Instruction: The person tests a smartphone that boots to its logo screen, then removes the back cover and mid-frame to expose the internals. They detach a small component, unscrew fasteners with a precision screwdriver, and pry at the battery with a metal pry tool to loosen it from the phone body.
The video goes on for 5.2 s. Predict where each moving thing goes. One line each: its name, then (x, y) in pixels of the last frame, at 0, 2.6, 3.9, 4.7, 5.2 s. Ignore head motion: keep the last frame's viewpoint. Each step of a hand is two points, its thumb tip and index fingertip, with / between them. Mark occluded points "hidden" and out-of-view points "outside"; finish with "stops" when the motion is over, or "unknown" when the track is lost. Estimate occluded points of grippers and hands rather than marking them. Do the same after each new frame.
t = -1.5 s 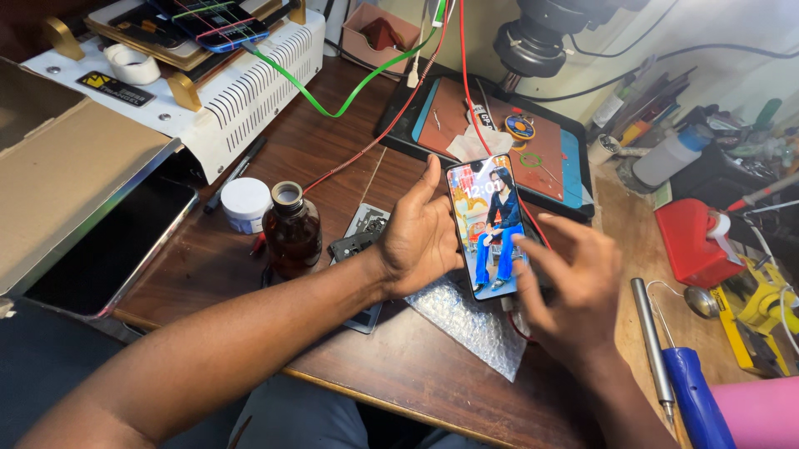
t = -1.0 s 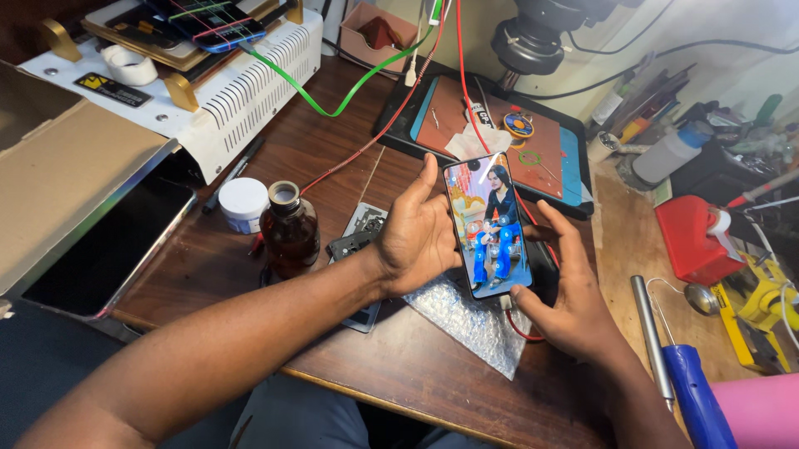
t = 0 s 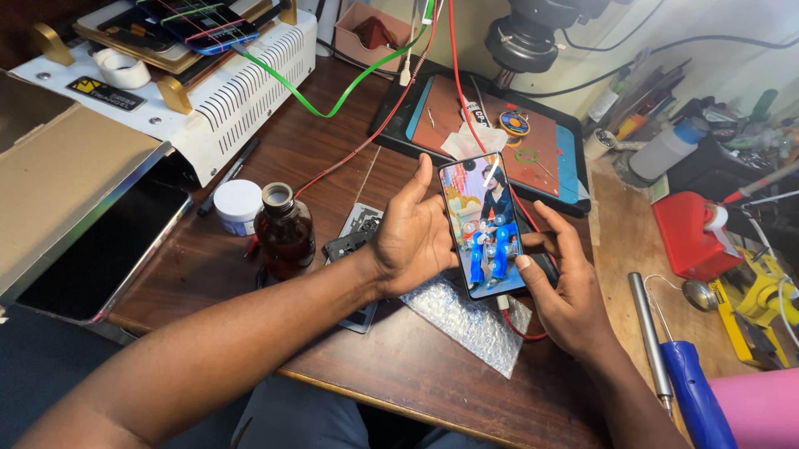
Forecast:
smartphone with open back: (486, 226) (496, 202) (512, 264) (463, 295) (485, 314)
left hand: (419, 154)/(497, 190) (427, 140)/(520, 165) (353, 190)/(415, 169) (388, 289)/(401, 229) (417, 304)/(421, 245)

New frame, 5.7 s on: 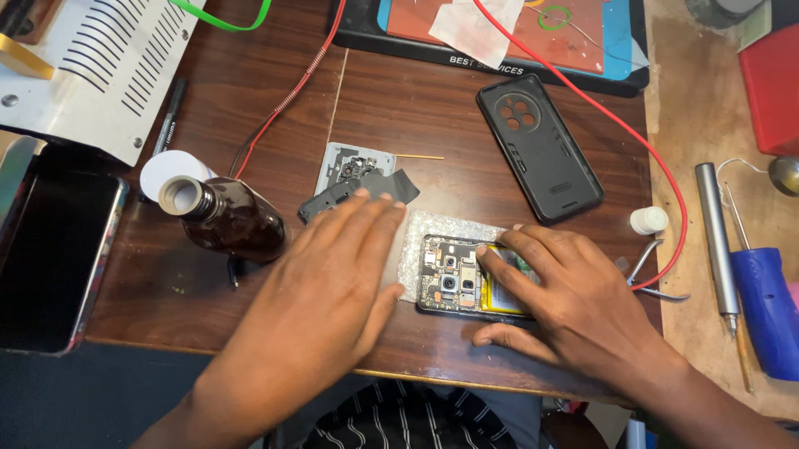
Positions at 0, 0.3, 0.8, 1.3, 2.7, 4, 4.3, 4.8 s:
smartphone with open back: (494, 278) (493, 281) (506, 290) stops
black mid-frame cover with graphite flap: (337, 201) (337, 201) (353, 219) (358, 220) (374, 223) (355, 202) (353, 213) (329, 223)
left hand: (397, 292)/(390, 209) (354, 248)/(358, 175) (375, 254)/(360, 215) (375, 248)/(362, 206) (314, 201)/(398, 181) (292, 176)/(378, 149) (291, 196)/(372, 164) (263, 212)/(331, 181)
right hand: (477, 335)/(487, 254) (471, 348)/(486, 258) (522, 366)/(545, 276) (564, 403)/(577, 327) (553, 372)/(567, 318) (546, 350)/(557, 299) (441, 285)/(455, 181) (348, 282)/(352, 151)

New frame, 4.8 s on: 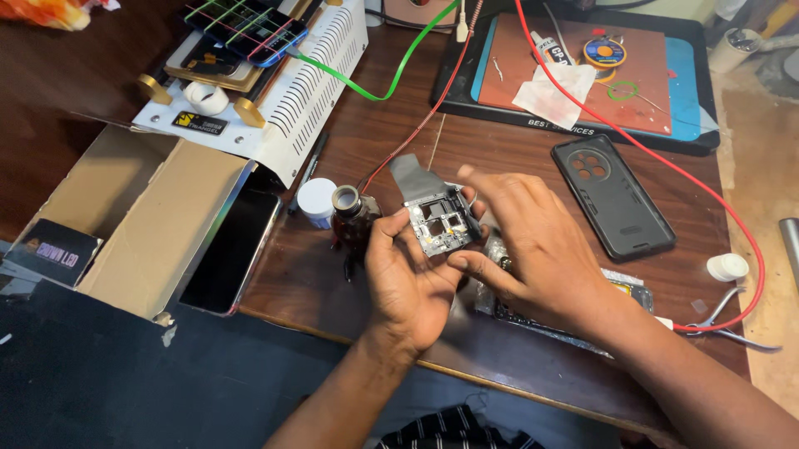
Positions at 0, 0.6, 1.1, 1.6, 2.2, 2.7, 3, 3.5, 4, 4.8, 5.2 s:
black mid-frame cover with graphite flap: (442, 222) (466, 240) (449, 237) (450, 233) (474, 246) (498, 246) (507, 252) (501, 268) (511, 271) (551, 396) (547, 404)
left hand: (400, 209)/(445, 194) (419, 211)/(491, 208) (410, 209)/(475, 206) (399, 210)/(465, 203) (427, 216)/(507, 221) (443, 214)/(530, 228) (453, 216)/(546, 232) (447, 230)/(539, 244) (462, 227)/(546, 238) (528, 303)/(586, 379) (517, 288)/(578, 392)
right hand: (455, 261)/(469, 169) (542, 202)/(522, 178) (440, 267)/(457, 184) (494, 199)/(501, 143) (636, 209)/(602, 190) outside outside/(653, 439) (551, 433)/(587, 403) outside outside/(586, 335) outside/(586, 348)

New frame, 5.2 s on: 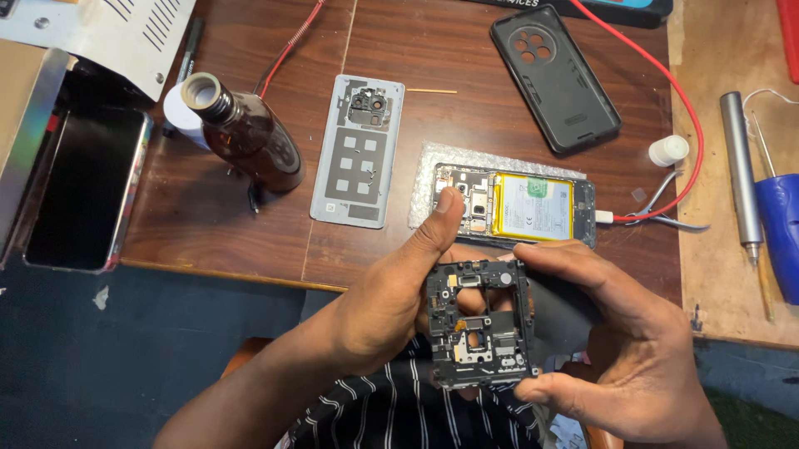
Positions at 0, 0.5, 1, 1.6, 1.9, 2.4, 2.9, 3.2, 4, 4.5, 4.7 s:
black mid-frame cover with graphite flap: (482, 322) (508, 317) (528, 303) (528, 310) (527, 306) (488, 264) (482, 250) (484, 246) (490, 240) (478, 246) (473, 246)
left hand: (443, 191)/(516, 303) (430, 200)/(498, 250) (485, 313)/(511, 292) (482, 322)/(483, 320) (486, 321)/(485, 316) (453, 245)/(453, 239) (445, 230)/(446, 224) (445, 224)/(445, 219) (454, 225)/(454, 219) (443, 234)/(444, 226) (436, 233)/(438, 229)
right hand: (522, 391)/(525, 253) (549, 386)/(556, 248) (573, 376)/(572, 237) (566, 371)/(606, 277) (572, 366)/(602, 295) (585, 256)/(566, 221) (552, 272)/(550, 249) (563, 263)/(540, 257) (493, 307)/(567, 193) (487, 302)/(519, 215) (483, 306)/(511, 213)

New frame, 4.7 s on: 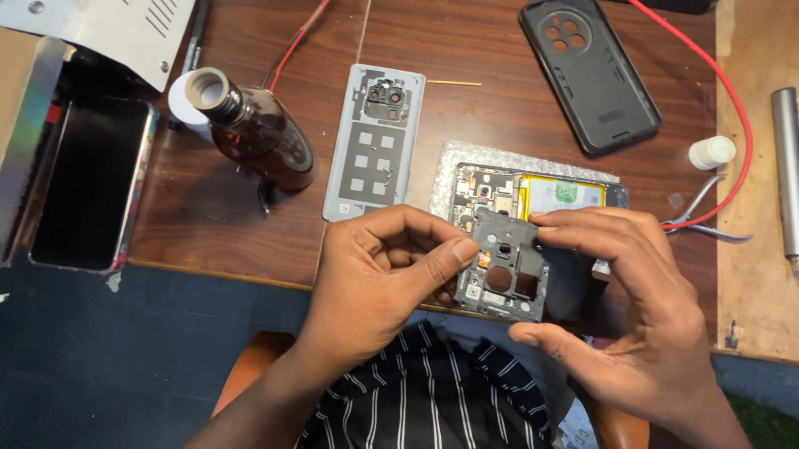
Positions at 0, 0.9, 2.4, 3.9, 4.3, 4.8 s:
black mid-frame cover with graphite flap: (503, 266) (507, 276) (490, 196) (492, 202) stops
left hand: (463, 249)/(464, 243) (463, 264)/(462, 257) (463, 235)/(460, 140) (462, 242)/(459, 154) (465, 241)/(463, 156) (470, 246)/(471, 171)
right hand: (513, 331)/(549, 232) (525, 340)/(550, 225) (521, 178)/(519, 159) (511, 221)/(512, 166) (510, 222)/(511, 166) (514, 226)/(514, 168)

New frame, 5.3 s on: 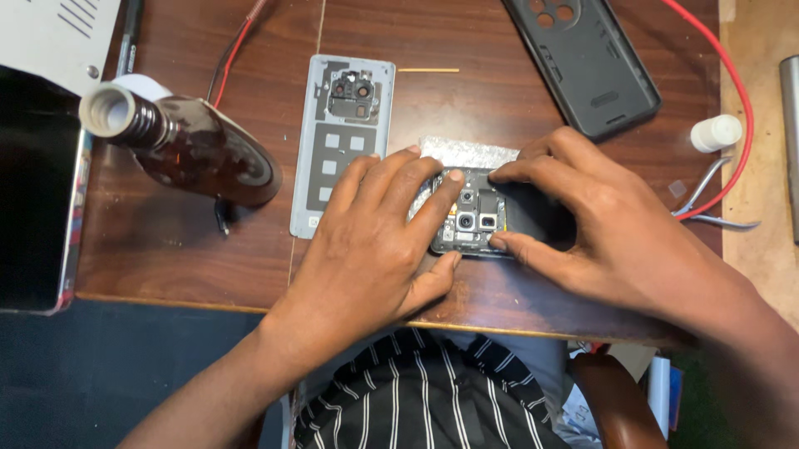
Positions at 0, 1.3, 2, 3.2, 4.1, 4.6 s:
smartphone with open back: (524, 216) (523, 218) (528, 203) (532, 238) (532, 239) (533, 247)
black mid-frame cover with graphite flap: (476, 212) (475, 217) (477, 201) (474, 234) (471, 241) (466, 253)
left hand: (452, 260)/(451, 176) (455, 261)/(450, 169) (479, 167)/(500, 166) (496, 213)/(503, 206) (479, 218)/(498, 213) (482, 235)/(495, 215)
right hand: (504, 245)/(504, 178) (507, 267)/(498, 170) (505, 256)/(524, 145) (528, 221)/(528, 209) (520, 228)/(536, 228) (512, 243)/(539, 237)

